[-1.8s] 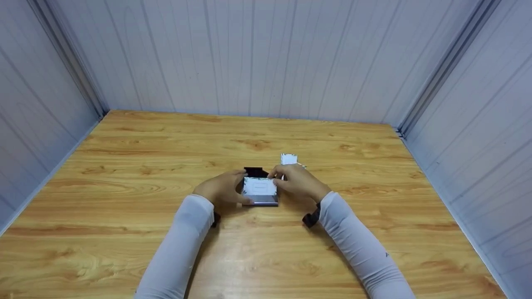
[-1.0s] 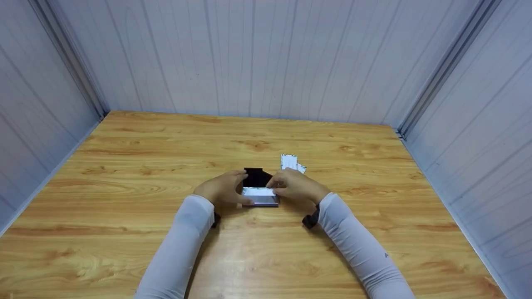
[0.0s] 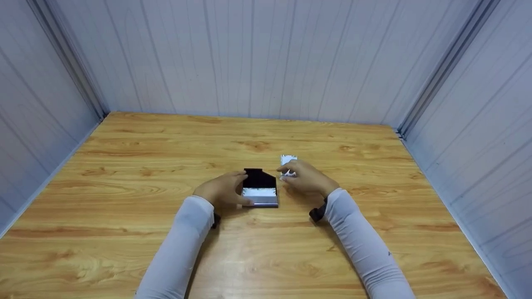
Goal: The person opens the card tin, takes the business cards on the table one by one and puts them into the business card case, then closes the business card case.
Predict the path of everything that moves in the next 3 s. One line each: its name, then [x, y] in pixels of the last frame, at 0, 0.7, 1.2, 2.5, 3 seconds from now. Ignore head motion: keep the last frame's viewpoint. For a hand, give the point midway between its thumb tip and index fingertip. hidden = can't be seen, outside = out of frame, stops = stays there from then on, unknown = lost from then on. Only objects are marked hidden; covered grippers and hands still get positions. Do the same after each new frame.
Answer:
right hand: [277, 173] [289, 166] [288, 163] [285, 161] [290, 151]

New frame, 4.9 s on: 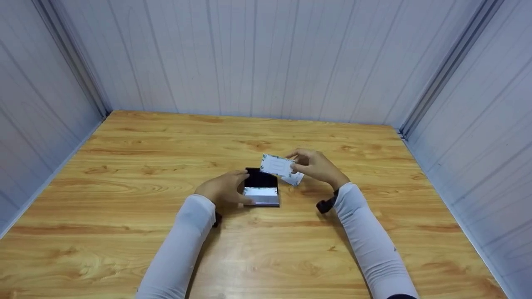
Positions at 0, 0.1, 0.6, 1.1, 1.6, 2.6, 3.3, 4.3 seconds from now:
white floral business card: [277, 166] [274, 168] [264, 176] [261, 183] [261, 189] stops
right hand: [285, 161] [283, 163] [273, 170] [269, 176] [268, 184] [266, 190] [281, 170] [289, 172]

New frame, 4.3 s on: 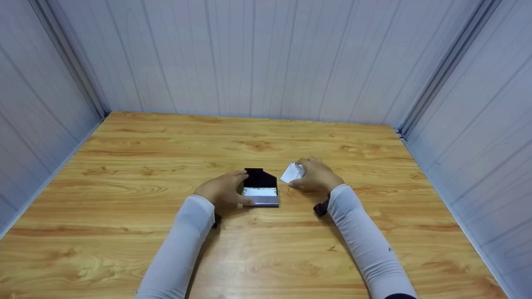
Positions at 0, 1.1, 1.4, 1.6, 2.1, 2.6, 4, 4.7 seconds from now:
white floral business card: [292, 174] [296, 175] [298, 174] [298, 173] [294, 170] [283, 169] [263, 180] [261, 187]
right hand: [289, 172] [295, 171] [297, 161] [295, 159] [297, 155] [289, 162] [273, 174] [269, 179]

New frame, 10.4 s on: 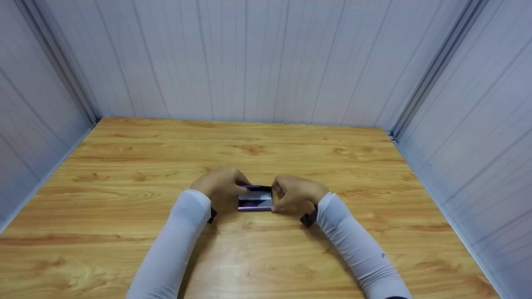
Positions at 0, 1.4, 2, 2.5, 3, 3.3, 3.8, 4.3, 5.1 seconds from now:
blue and silver business card case: [255, 199] [256, 200] [257, 201] [256, 200] [255, 201] [255, 201] [258, 200] [272, 199] [274, 199]
left hand: [246, 189] [247, 202] [247, 204] [245, 201] [239, 201] [240, 201] [241, 201] [255, 200] [258, 199]
right hand: [270, 199] [269, 199] [269, 198] [267, 200] [264, 201] [264, 202] [267, 201] [281, 201] [283, 199]

